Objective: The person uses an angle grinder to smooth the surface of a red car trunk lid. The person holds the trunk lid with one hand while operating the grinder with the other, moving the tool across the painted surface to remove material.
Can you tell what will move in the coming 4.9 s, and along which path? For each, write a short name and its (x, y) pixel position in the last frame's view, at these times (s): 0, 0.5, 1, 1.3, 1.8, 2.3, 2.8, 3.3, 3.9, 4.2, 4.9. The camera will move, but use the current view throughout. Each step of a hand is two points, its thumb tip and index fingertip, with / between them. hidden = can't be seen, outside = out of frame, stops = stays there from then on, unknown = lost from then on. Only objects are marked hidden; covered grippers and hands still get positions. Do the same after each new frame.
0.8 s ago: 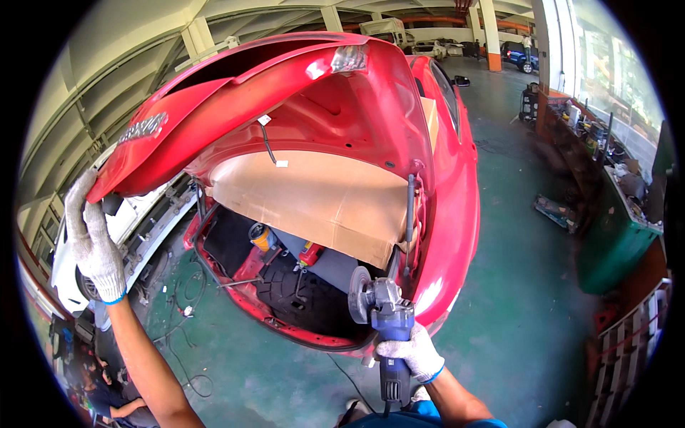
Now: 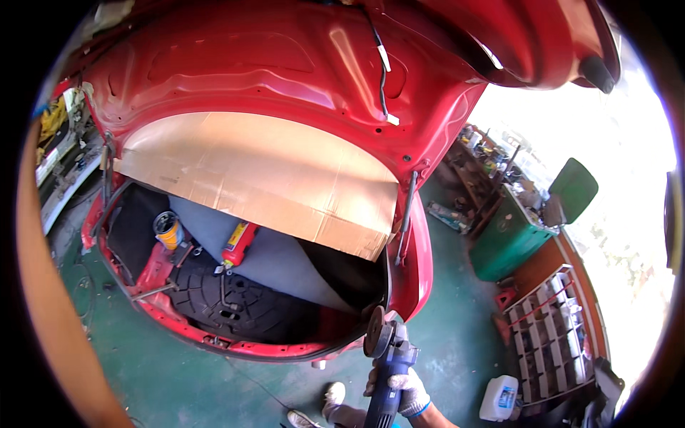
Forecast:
blue angle grinder: (392, 364) (341, 359) (347, 352) (356, 354) (328, 365) (302, 364) (256, 372) (135, 380) (82, 364) (54, 330) hidden
red car trunk lid: hidden hidden (145, 35) (236, 59) stops
right hand: (391, 381)/(376, 365) (340, 377)/(327, 362) (352, 374)/(337, 357) (361, 377)/(344, 357) (335, 385)/(317, 371) (307, 378)/(291, 370) (263, 378)/(248, 373) (130, 363)/(132, 360) (82, 359)/(86, 361) (48, 320)/(52, 324) unknown

